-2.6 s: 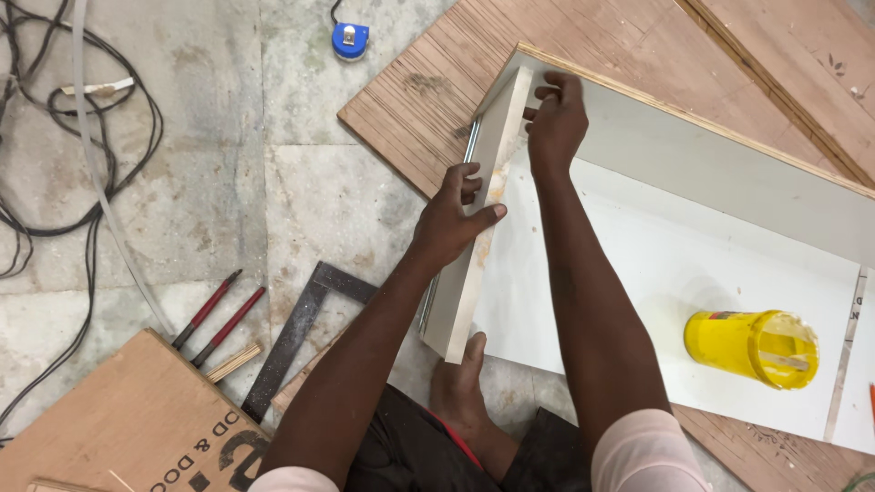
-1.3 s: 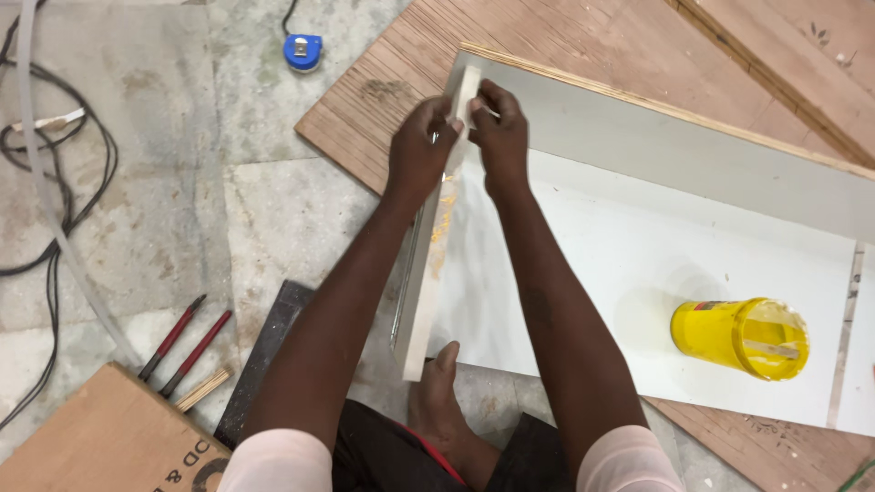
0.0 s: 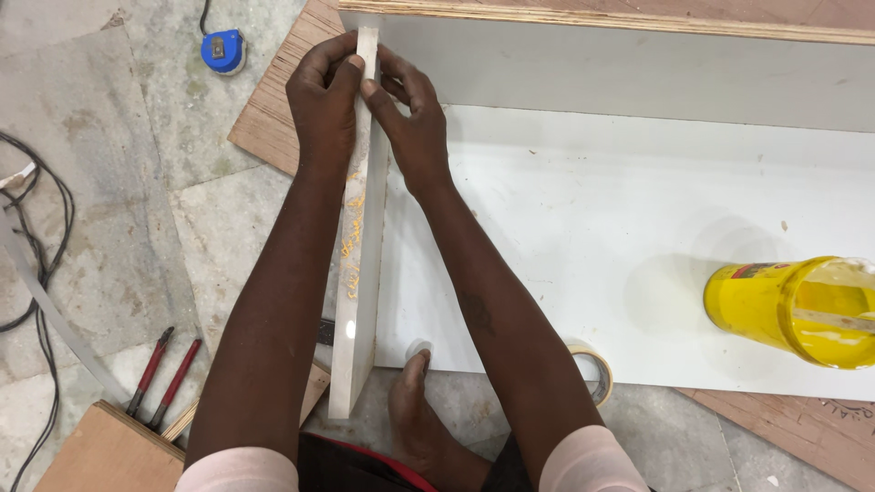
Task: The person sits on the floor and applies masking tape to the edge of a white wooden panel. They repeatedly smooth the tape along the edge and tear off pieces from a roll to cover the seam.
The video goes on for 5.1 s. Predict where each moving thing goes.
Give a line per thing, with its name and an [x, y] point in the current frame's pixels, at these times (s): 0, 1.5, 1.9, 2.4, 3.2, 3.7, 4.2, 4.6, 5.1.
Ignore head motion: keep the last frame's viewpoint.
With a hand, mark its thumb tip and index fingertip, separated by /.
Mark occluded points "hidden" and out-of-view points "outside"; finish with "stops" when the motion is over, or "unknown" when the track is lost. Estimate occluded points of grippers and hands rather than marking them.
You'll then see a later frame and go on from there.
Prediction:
left hand: [354, 61]/[357, 39] [358, 67]/[319, 2] [359, 71]/[309, 4] [366, 73]/[307, 3] [361, 64]/outside [367, 66]/[317, 0] [347, 136]/[313, 96] [358, 373]/[328, 312] [363, 399]/[318, 324]
right hand: [368, 87]/[380, 46] [405, 91]/[404, 35] [406, 112]/[403, 61] [415, 78]/[401, 30] [439, 85]/[442, 22] [415, 82]/[416, 28] [427, 221]/[453, 188] [381, 333]/[425, 285] [368, 331]/[422, 278]

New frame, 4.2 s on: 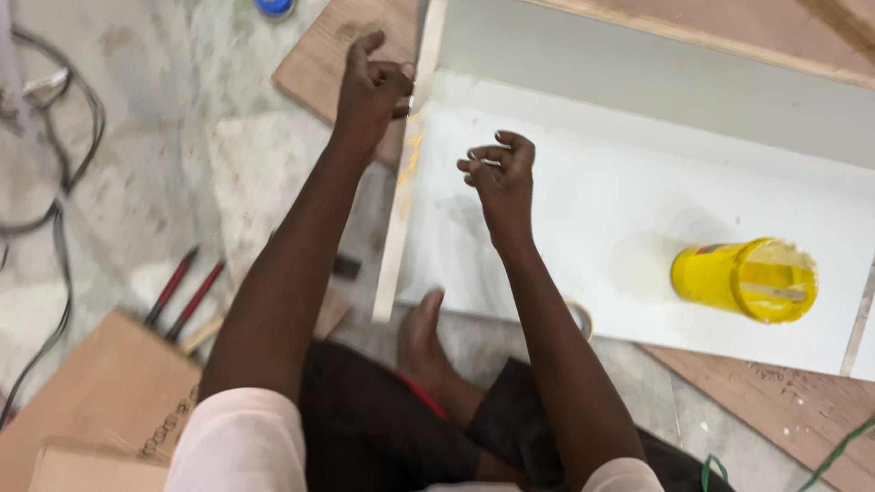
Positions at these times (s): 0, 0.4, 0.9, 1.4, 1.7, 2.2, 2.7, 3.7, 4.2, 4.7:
left hand: [411, 77]/[381, 38] [400, 288]/[375, 234] [404, 310]/[376, 235] [406, 309]/[379, 236] [407, 310]/[381, 237] [410, 310]/[380, 231] [405, 304]/[365, 220] [422, 293]/[375, 223] [441, 214]/[385, 148] [450, 141]/[396, 90]
right hand: [474, 161]/[499, 137] [427, 252]/[466, 218] [415, 250]/[464, 211] [417, 249]/[463, 210] [420, 249]/[465, 210] [488, 140]/[448, 70] [469, 213]/[425, 167] [455, 309]/[483, 258] [453, 223]/[484, 186] [472, 125]/[504, 68]

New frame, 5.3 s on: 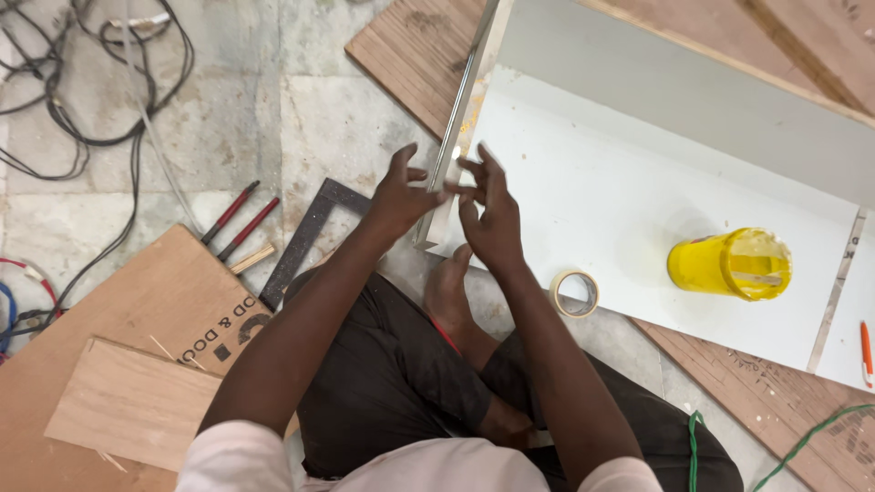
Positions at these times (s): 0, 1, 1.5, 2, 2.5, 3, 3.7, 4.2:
left hand: [444, 192]/[411, 145] [344, 208]/[326, 123] [485, 80]/[459, 60] [513, 21]/[479, 16] [456, 93]/[454, 101] [476, 104]/[456, 86] [425, 73]/[423, 75] [495, 29]/[471, 45]
right hand: [469, 200]/[485, 147] [360, 296]/[330, 204] [528, 82]/[532, 55] [524, 56]/[534, 48] [519, 77]/[501, 27] [517, 74]/[493, 22] [496, 161]/[462, 120] [530, 59]/[515, 67]

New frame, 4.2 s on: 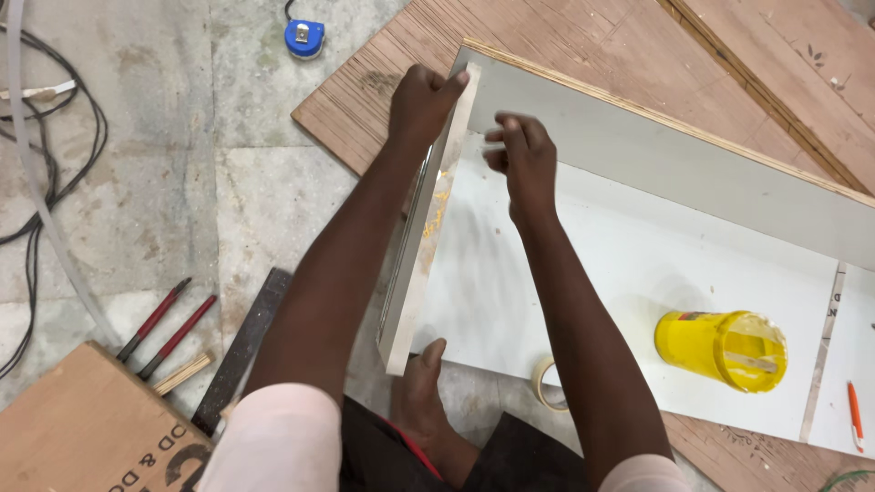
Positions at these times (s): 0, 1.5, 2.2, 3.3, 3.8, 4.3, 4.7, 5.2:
left hand: [469, 76]/[443, 91] [292, 266]/[301, 262] [361, 197]/[365, 237] [445, 216]/[420, 193] [434, 329]/[408, 287] [433, 427]/[426, 374] outside [530, 423]/[505, 419]
right hand: [513, 117]/[496, 122] [457, 311]/[426, 282] [468, 231]/[463, 214] [464, 262]/[458, 213] [452, 384]/[442, 339] [488, 485]/[479, 464] [663, 444]/[715, 402] [655, 396]/[697, 365]

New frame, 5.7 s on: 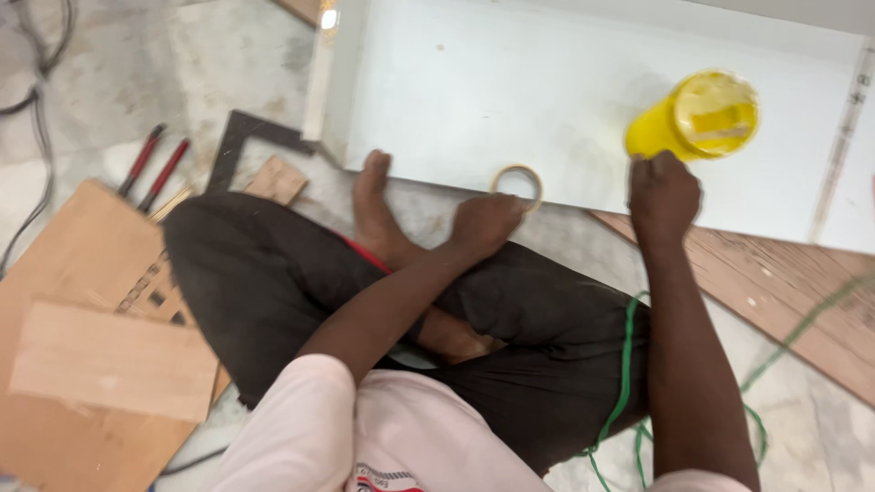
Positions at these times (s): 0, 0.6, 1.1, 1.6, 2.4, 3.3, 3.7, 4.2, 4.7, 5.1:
roll of cream masking tape: [517, 189] [538, 172] [528, 182] [579, 89] [607, 174] [658, 116] [776, 112] [738, 120] [625, 138] [616, 170]
left hand: [521, 213]/[510, 213] [535, 181]/[530, 158] [519, 202]/[507, 133] [565, 69]/[553, 4] [607, 254]/[592, 209] [608, 146]/[653, 110] [758, 286]/[802, 178] [708, 384]/[698, 225] [621, 222]/[641, 171] [650, 268]/[676, 160]
right hand: [636, 156]/[648, 176] [639, 151]/[634, 155] [623, 177]/[620, 179] [580, 171]/[611, 130] [706, 159]/[675, 145] [635, 178]/[628, 163] [772, 236]/[769, 133] [704, 224]/[730, 125] [600, 210]/[665, 168] [578, 231]/[611, 205]

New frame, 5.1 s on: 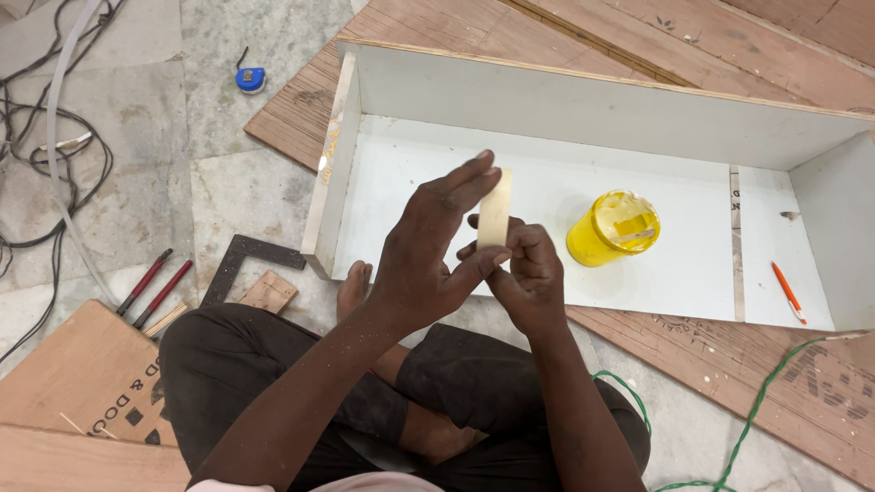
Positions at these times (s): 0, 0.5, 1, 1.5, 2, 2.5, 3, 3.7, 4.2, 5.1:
roll of cream masking tape: [494, 210] [490, 224] [487, 223] [491, 221] [509, 187] [515, 187] [489, 205] [463, 201] [434, 174] [388, 113]
left hand: [511, 255]/[492, 176] [494, 244]/[489, 218] [481, 244]/[468, 230] [473, 231]/[468, 221] [428, 145]/[411, 141] [210, 202]/[188, 222] [488, 101]/[453, 123] [441, 182]/[437, 176] [413, 170]/[404, 164] [364, 104]/[357, 109]
right hand: [485, 262]/[502, 239] [484, 272]/[486, 248] [481, 270]/[485, 253] [484, 264]/[486, 245] [511, 206]/[518, 193] [507, 207]/[512, 209] [489, 241]/[495, 230] [463, 231]/[468, 217] [436, 204]/[439, 191] [373, 103]/[381, 94]

